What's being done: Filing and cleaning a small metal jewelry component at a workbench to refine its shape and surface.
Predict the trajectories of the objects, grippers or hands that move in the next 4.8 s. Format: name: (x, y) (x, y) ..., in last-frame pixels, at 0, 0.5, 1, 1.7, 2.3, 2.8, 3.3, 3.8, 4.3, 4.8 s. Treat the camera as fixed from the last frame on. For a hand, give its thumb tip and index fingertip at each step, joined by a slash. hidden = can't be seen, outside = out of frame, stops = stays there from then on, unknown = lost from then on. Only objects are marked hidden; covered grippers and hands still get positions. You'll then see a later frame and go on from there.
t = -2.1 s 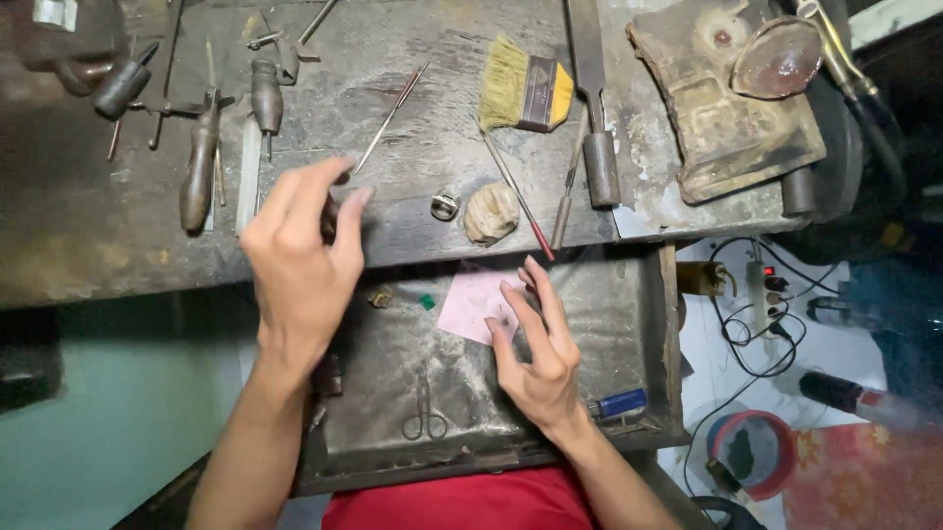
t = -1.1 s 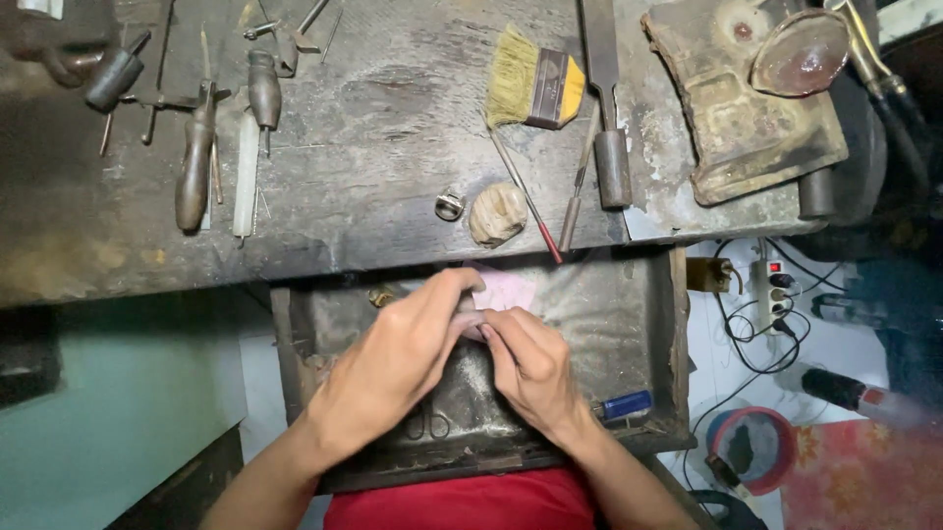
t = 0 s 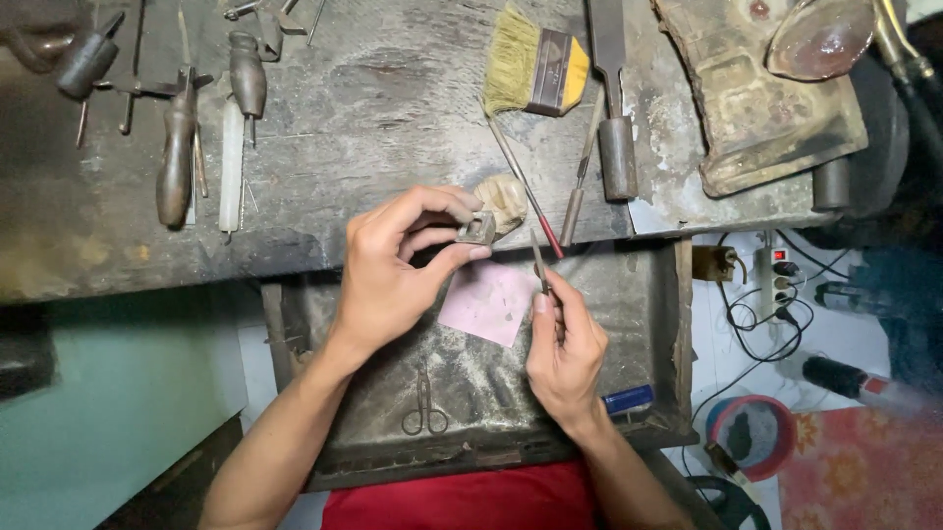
square-topped silver ring: (476, 230) (477, 239) (479, 248) (475, 251) (471, 233) (470, 236) (473, 236) (474, 240) (464, 253) (486, 250)
slim needle file with dark reddish grip: (539, 268) (545, 266) (536, 259) (537, 254) (526, 251) (528, 251) (528, 250) (537, 217) (495, 213) (521, 213)
left hand: (485, 245)/(467, 222) (486, 254)/(466, 216) (493, 261)/(464, 206) (493, 263)/(454, 200) (470, 232)/(425, 174) (469, 230)/(425, 171) (470, 235)/(429, 177) (469, 246)/(433, 191) (477, 262)/(462, 238) (476, 260)/(476, 244)
right hand: (543, 300)/(537, 274) (550, 295)/(545, 268) (550, 292)/(549, 261) (545, 287)/(553, 254) (533, 279)/(534, 250) (535, 279)/(535, 250) (534, 279)/(537, 249) (514, 266)/(536, 225) (458, 272)/(475, 233) (488, 263)/(506, 229)

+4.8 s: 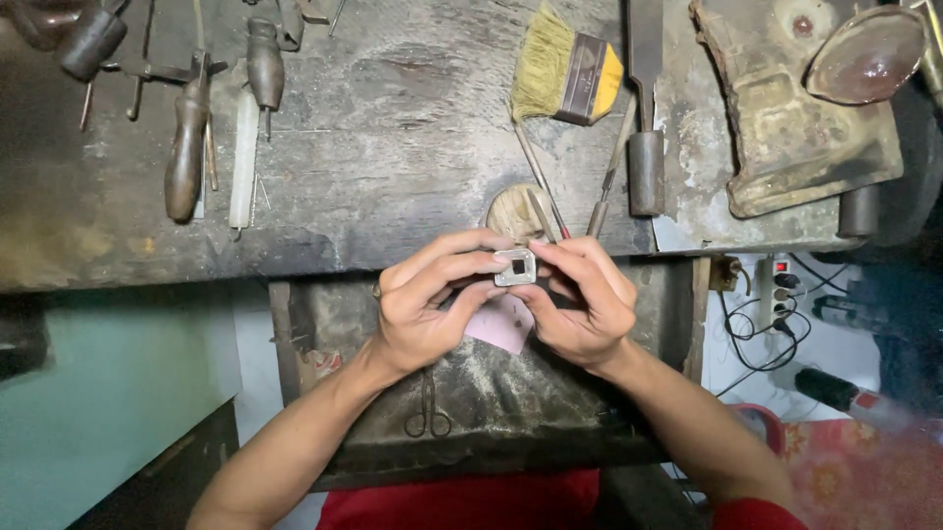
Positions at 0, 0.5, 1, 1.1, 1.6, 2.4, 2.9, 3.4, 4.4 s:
square-topped silver ring: (514, 266) (515, 272) (513, 272) (512, 272) (507, 267) (516, 259) (656, 226) (801, 188) (800, 183)
slim needle file with dark reddish grip: (548, 227) (541, 240) (535, 243) (534, 243) (597, 161) (557, 179) stops
left hand: (505, 277)/(506, 261) (507, 277)/(510, 269) (508, 275)/(502, 270) (507, 274)/(501, 271) (495, 273)/(492, 267) (495, 269)/(498, 243) (523, 286)/(519, 249) (533, 305)/(530, 269) (530, 299)/(529, 268)
right hand: (514, 278)/(533, 243) (512, 280)/(528, 252) (513, 278)/(524, 258) (514, 278)/(522, 259) (587, 213)/(576, 199) (511, 295)/(539, 248) (633, 243)/(662, 225) (770, 202)/(808, 189) (758, 197)/(825, 184)

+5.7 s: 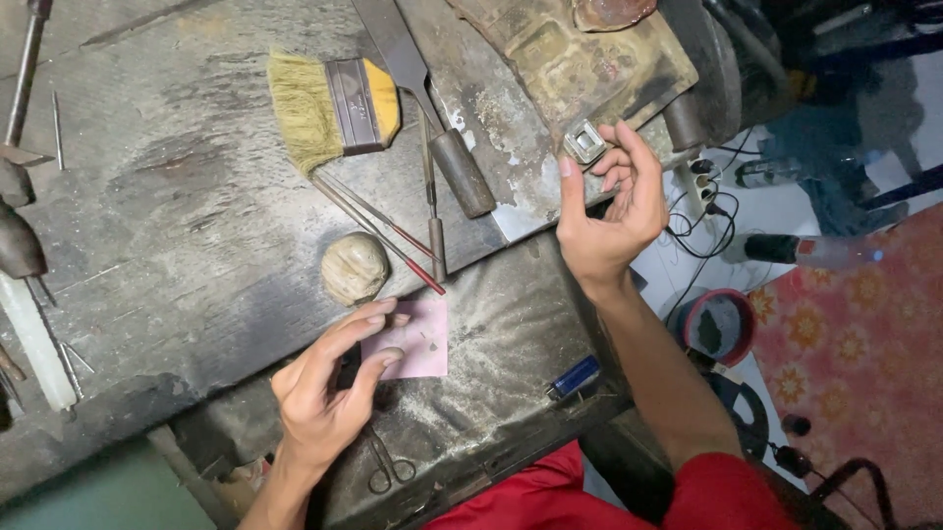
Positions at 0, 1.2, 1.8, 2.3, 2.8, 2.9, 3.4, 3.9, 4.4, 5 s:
left hand: (390, 354)/(375, 323) (467, 468)/(485, 456) (425, 462)/(431, 381) (203, 491)/(320, 411) (304, 399)/(386, 370) (232, 445)/(367, 362) (390, 372)/(444, 352) (406, 401)/(431, 398) (316, 494)/(369, 411) (387, 436)/(412, 402)
right hand: (567, 157)/(622, 125) (448, 413)/(392, 424) (485, 508)/(427, 383) (423, 513)/(396, 418) outside/(317, 476) (400, 502)/(345, 433) outside/(342, 516) (426, 512)/(364, 403) (426, 413)/(405, 367) (392, 276)/(395, 249)

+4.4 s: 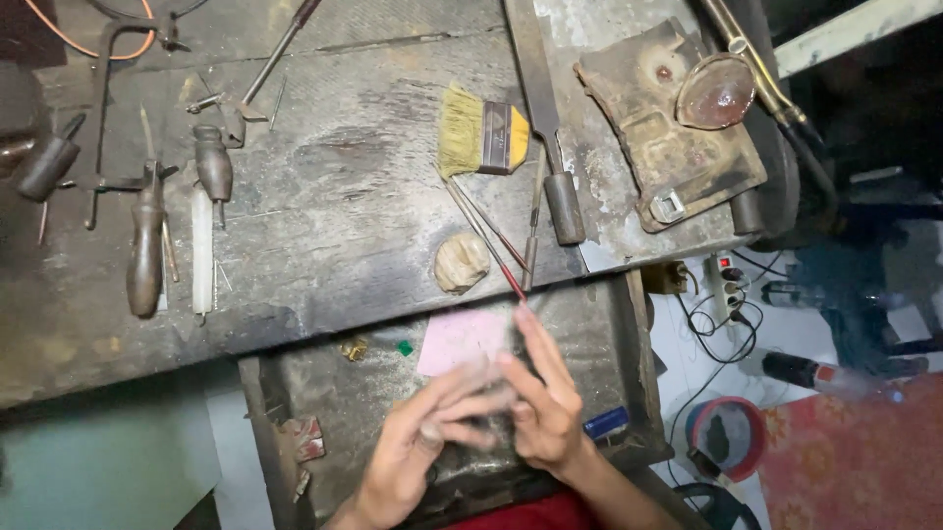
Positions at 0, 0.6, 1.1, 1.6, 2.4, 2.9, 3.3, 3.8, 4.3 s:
slim needle file with dark reddish grip: (491, 224) (491, 224) (536, 258) (458, 297) (168, 171) (177, 175) (177, 260) stops
bunch of small files with red and wooden handles: (510, 236) (516, 230) (537, 258) (454, 287) (177, 166) (187, 162) (180, 209) stops
left hand: (432, 413)/(464, 370) (464, 402)/(495, 376) (446, 410)/(477, 373) (487, 337)/(501, 311) (184, 215)/(154, 184) (169, 207)/(163, 188) (519, 386)/(528, 361) (475, 383)/(465, 341) (435, 386)/(427, 400)
right hand: (506, 388)/(495, 345) (502, 268)/(511, 246) (539, 292)/(545, 308) (473, 388)/(486, 398) (462, 379)/(463, 371) (477, 368)/(477, 359) (471, 346)/(452, 376) outside/(421, 425) (629, 240)/(668, 213)

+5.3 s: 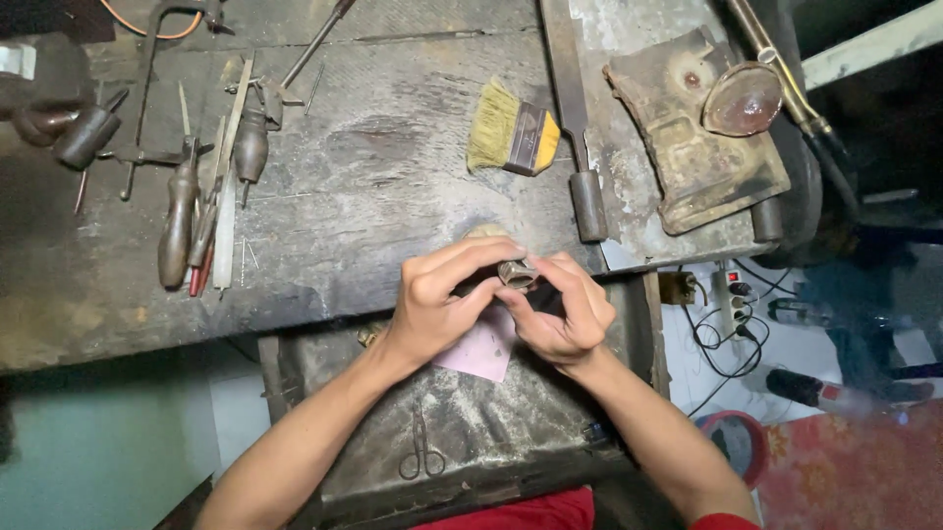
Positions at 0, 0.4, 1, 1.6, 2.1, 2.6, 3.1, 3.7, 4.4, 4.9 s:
left hand: (509, 270)/(519, 253) (517, 276)/(525, 257) (522, 273)/(519, 250) (516, 272)/(511, 251) (520, 276)/(516, 239) (520, 282)/(510, 240) (522, 293)/(507, 243) (521, 302)/(502, 240) (511, 278)/(508, 232) (499, 272)/(507, 239)
right hand: (502, 283)/(533, 259) (518, 292)/(547, 262) (532, 284)/(552, 258) (532, 282)/(552, 256) (532, 281)/(535, 255) (532, 285)/(531, 260) (531, 286)/(526, 258) (530, 289)/(526, 260) (523, 280)/(545, 253) (526, 283)/(541, 265)

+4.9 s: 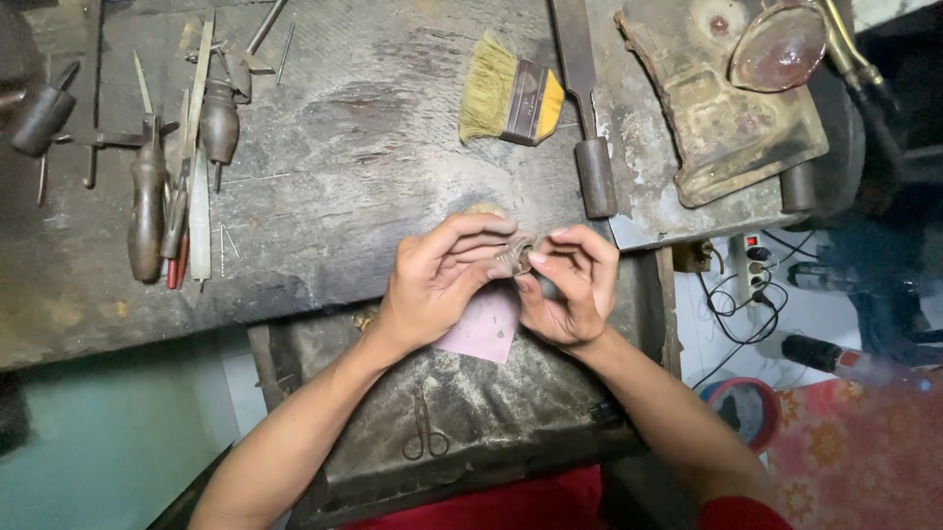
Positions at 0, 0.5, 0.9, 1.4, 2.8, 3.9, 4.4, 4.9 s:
square-topped silver ring: (514, 256) (516, 251) (499, 246) (467, 212) (468, 216) (466, 209) (471, 212) (426, 214)
slim needle file with dark reddish grip: (187, 230) (187, 230) (187, 230) (187, 230) (181, 213) (403, 299) (522, 309) (508, 282)
left hand: (493, 259)/(501, 221) (515, 270)/(515, 238) (510, 256)/(505, 236) (471, 227)/(456, 212) (470, 227)/(459, 209) (479, 229)/(461, 199) (480, 230)/(470, 201) (285, 225)/(258, 217)
right hand: (524, 270)/(540, 250) (517, 262)/(522, 254) (518, 255)/(534, 255) (341, 307)/(330, 306) (144, 330)/(172, 297) (470, 337)/(503, 352) (487, 353)/(483, 313) (507, 330)/(498, 292)

